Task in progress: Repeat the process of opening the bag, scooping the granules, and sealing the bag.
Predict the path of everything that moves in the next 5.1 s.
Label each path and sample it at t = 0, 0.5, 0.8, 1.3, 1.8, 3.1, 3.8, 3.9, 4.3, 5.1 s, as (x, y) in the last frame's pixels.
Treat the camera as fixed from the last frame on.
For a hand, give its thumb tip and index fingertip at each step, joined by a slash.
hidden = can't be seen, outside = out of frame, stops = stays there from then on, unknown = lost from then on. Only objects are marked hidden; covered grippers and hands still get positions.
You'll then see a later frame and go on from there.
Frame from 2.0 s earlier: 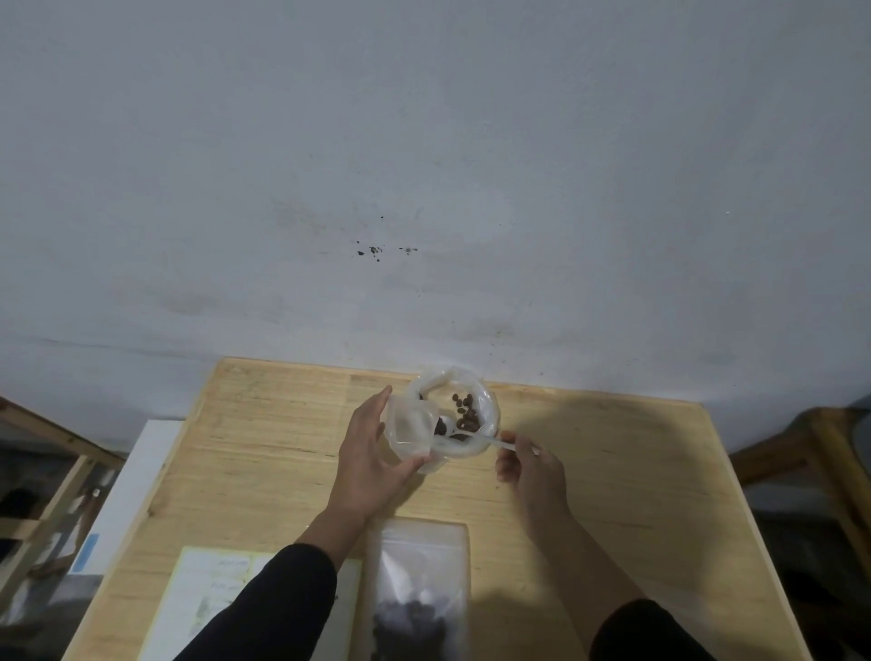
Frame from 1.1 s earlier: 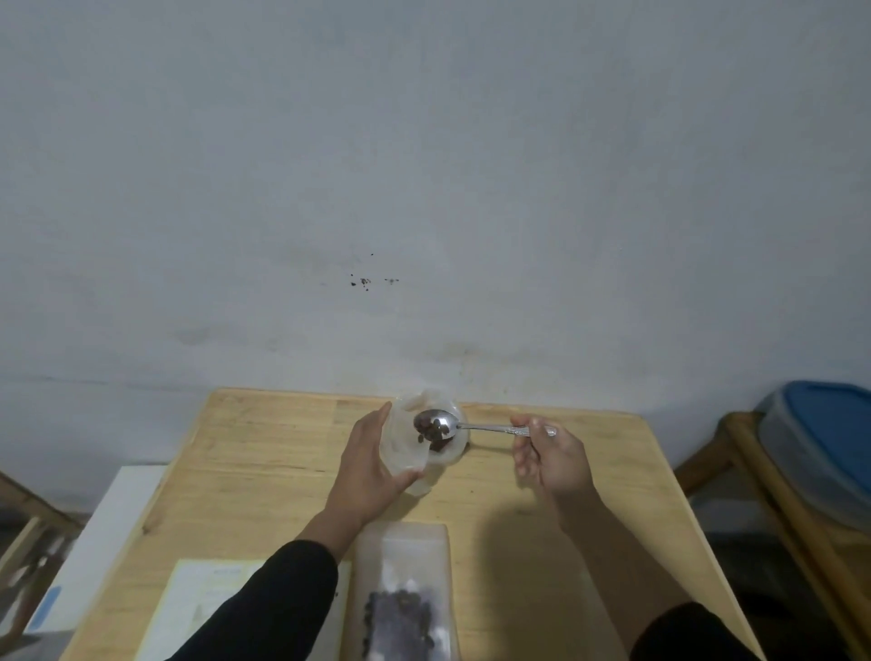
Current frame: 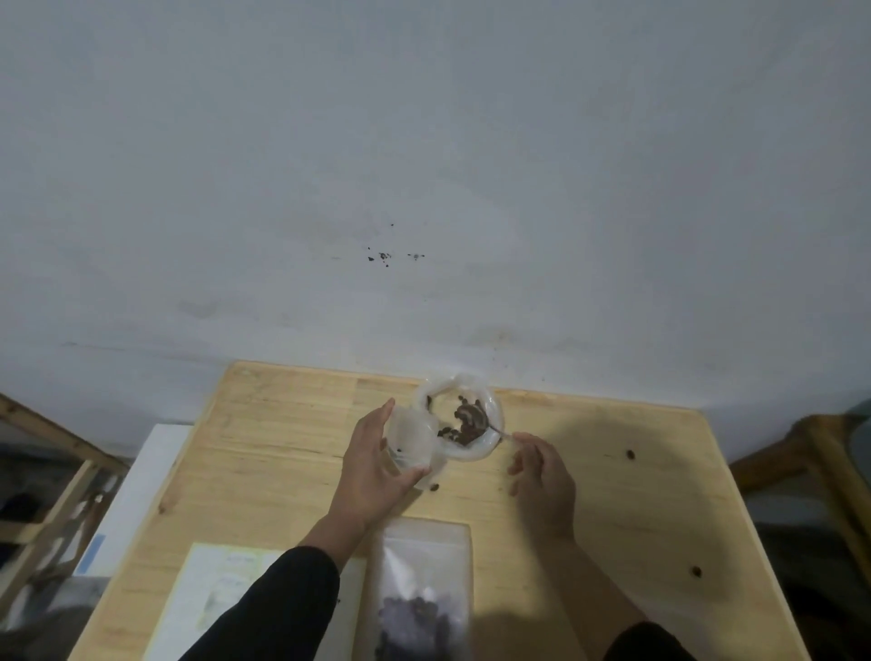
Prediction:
metal spoon: (490, 427) (474, 455) (488, 442) (487, 411) (497, 394) (497, 453) (509, 407) (497, 407) (472, 438) (580, 460)
translucent zip pouch: (411, 440) (421, 438) (417, 435) (418, 428) (420, 427) (422, 427) (429, 416) stops
left hand: (426, 467)/(391, 397) (440, 465)/(401, 399) (436, 460)/(397, 392) (440, 456)/(397, 384) (440, 456)/(396, 386) (439, 448)/(400, 386) (448, 447)/(406, 374) stops
right hand: (528, 439)/(512, 436) (503, 460)/(487, 457) (520, 449)/(503, 445) (549, 413)/(522, 411) (552, 395)/(525, 395) (529, 458)/(511, 455) (565, 420)/(543, 414) (563, 414)/(534, 409) (514, 446)/(498, 431) (588, 481)/(584, 472)

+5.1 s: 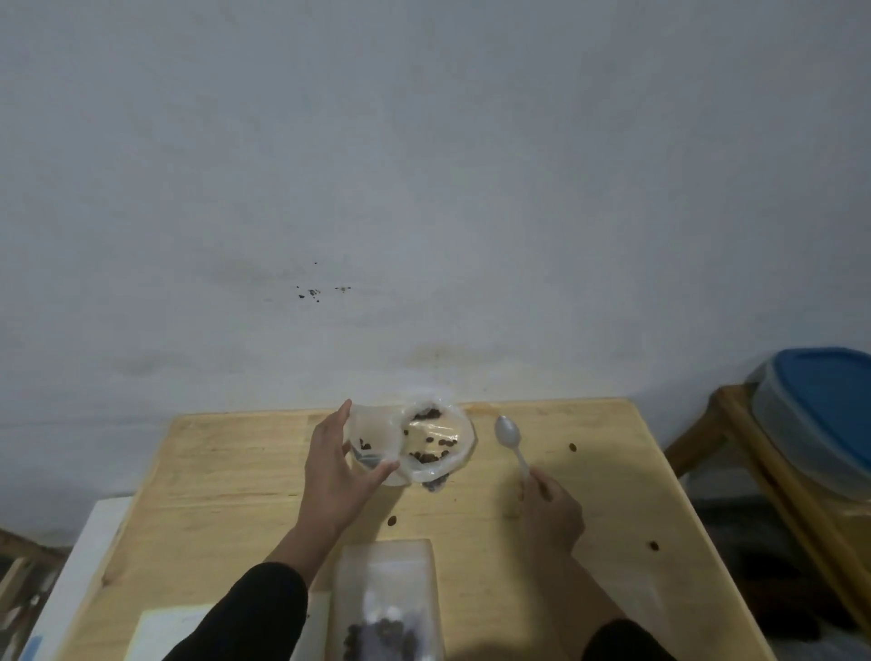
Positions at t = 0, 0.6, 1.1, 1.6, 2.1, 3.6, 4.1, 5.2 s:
metal spoon: (519, 455) (498, 454) (500, 468) (504, 487) stops
translucent zip pouch: (374, 438) (375, 440) (375, 418) (376, 442) (378, 478) (394, 455) (380, 526) (388, 614)
left hand: (396, 462)/(347, 398) (395, 465)/(347, 401) (403, 439)/(342, 375) (373, 401)/(341, 363) (350, 387)/(328, 369) (388, 401)/(384, 403) (358, 475)/(361, 453) (398, 541)/(397, 512)
right hand: (532, 474)/(528, 468) (505, 484)/(505, 487) (418, 436)/(418, 414) (429, 385)/(418, 371) (430, 382)/(425, 385) (400, 399)/(400, 394) (397, 478)/(397, 467) (463, 620)/(468, 564)

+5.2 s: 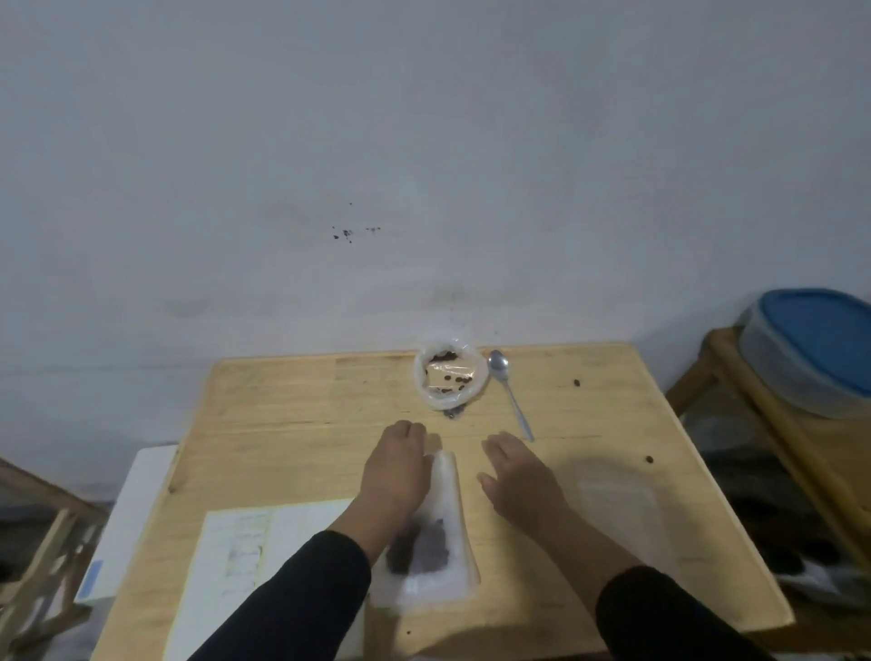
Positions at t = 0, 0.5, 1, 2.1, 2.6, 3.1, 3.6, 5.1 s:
translucent zip pouch: (623, 518) (623, 518) (642, 528) (477, 305) (460, 312) (454, 312) (460, 306) (395, 344)
left hand: (427, 447)/(423, 427) (586, 492)/(568, 454) (598, 509)/(596, 465) (463, 307)/(461, 303) (463, 316)/(459, 312) (444, 322)/(449, 321) (431, 327)/(433, 326) (413, 393)/(371, 331)
right hand: (483, 512)/(486, 469) (630, 503)/(644, 476) (643, 522)/(656, 497) (474, 350)/(474, 320) (460, 328)/(459, 313) (454, 333)/(451, 326) (483, 332)/(467, 329) (502, 388)/(503, 389)

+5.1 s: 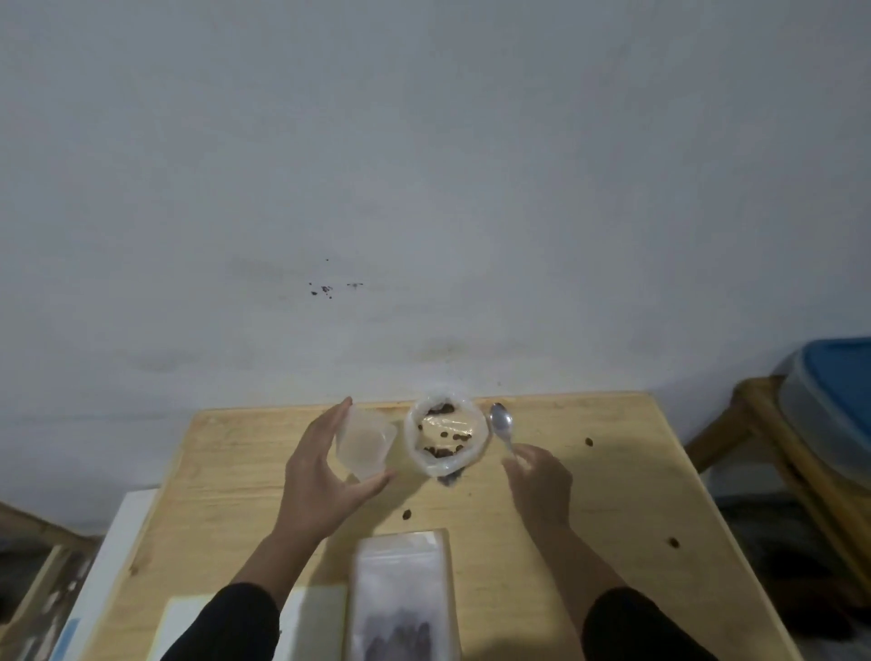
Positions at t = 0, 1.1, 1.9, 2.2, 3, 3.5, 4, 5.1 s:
metal spoon: (509, 440) (521, 425) (476, 434) (481, 431) (471, 421) (448, 432) (462, 436) (470, 392)
translucent zip pouch: (365, 442) (382, 442) (386, 425) (388, 426) (393, 425) (393, 429) (382, 427) (387, 434)
left hand: (396, 476)/(352, 399) (414, 473)/(366, 401) (413, 452)/(365, 386) (414, 452)/(367, 387) (419, 449)/(375, 389) (417, 453)/(377, 393) (414, 451)/(364, 392) (415, 462)/(367, 397)
right hand: (503, 458)/(505, 457) (522, 438)/(514, 443) (480, 427)/(470, 433) (484, 433)/(479, 431) (478, 429)/(471, 418) (456, 437)/(448, 425) (482, 437)/(470, 431) (487, 377)/(474, 384)

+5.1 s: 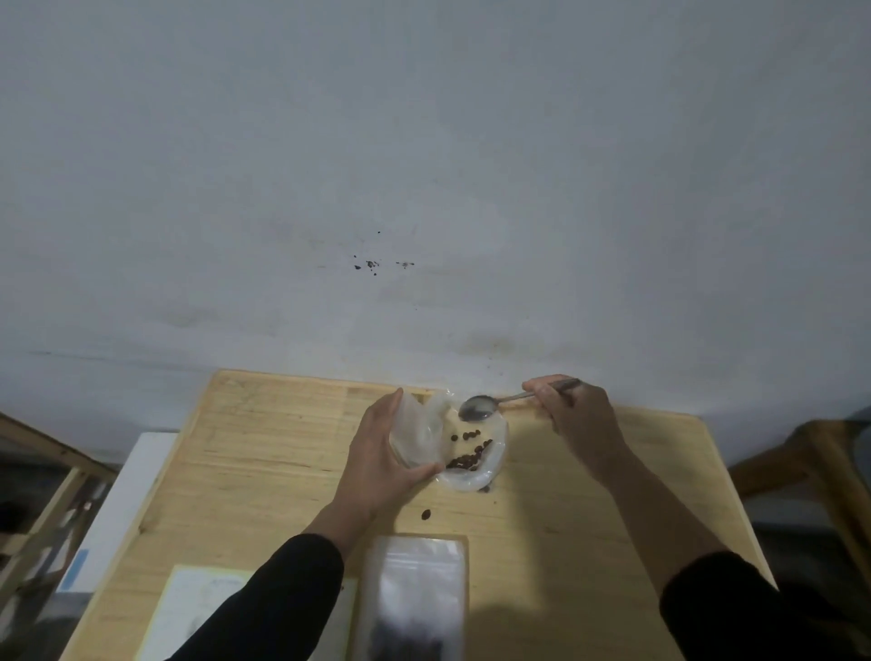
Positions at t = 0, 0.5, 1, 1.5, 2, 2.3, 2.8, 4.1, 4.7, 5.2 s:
metal spoon: (514, 398) (507, 417) (495, 454) (516, 433) (485, 396) (517, 415) (530, 433) (524, 454) (527, 411) (528, 427)
translucent zip pouch: (416, 429) (428, 430) (421, 431) (408, 427) (418, 430) (425, 444) (427, 426) (435, 436) stops
left hand: (444, 465)/(398, 385) (453, 461)/(409, 385) (448, 463)/(409, 386) (434, 459)/(383, 380) (443, 462)/(394, 380) (449, 480)/(406, 394) (450, 454)/(403, 377) (461, 465)/(417, 388) (460, 467)/(412, 387) (459, 471)/(410, 394)
right hand: (536, 385)/(521, 391) (513, 393)/(507, 408) (517, 440)/(506, 447) (541, 424)/(528, 428) (509, 383)/(499, 390) (525, 394)/(519, 406) (547, 406)/(538, 421) (538, 438)/(525, 447) (555, 399)/(541, 408) (548, 418)/(538, 426)

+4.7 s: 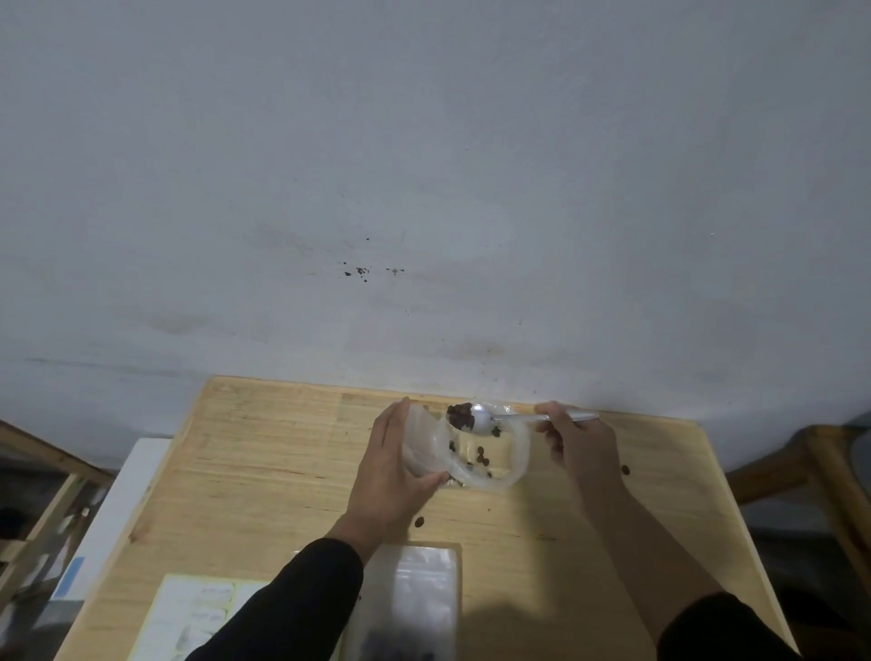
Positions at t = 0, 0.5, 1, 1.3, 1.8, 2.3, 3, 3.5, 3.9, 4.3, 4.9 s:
metal spoon: (520, 417) (521, 433) (503, 440) (499, 452) (505, 458) (521, 439) (504, 399) (501, 424) (501, 439) (544, 418) (541, 449)
left hand: (453, 474)/(405, 393) (452, 477)/(403, 400) (449, 470)/(404, 394) (450, 461)/(407, 388) (450, 455)/(406, 385) (449, 459)/(401, 387) (450, 462)/(402, 388) (452, 453)/(407, 387) stops
right hand: (548, 405)/(533, 414) (541, 424)/(531, 432) (522, 432)/(511, 438) (515, 444)/(503, 448) (516, 444)/(504, 452) (546, 431)/(532, 435) (530, 394)/(515, 414) (518, 416)/(506, 434) (520, 429)/(509, 434) (567, 413)/(554, 431) (564, 433)/(549, 445)

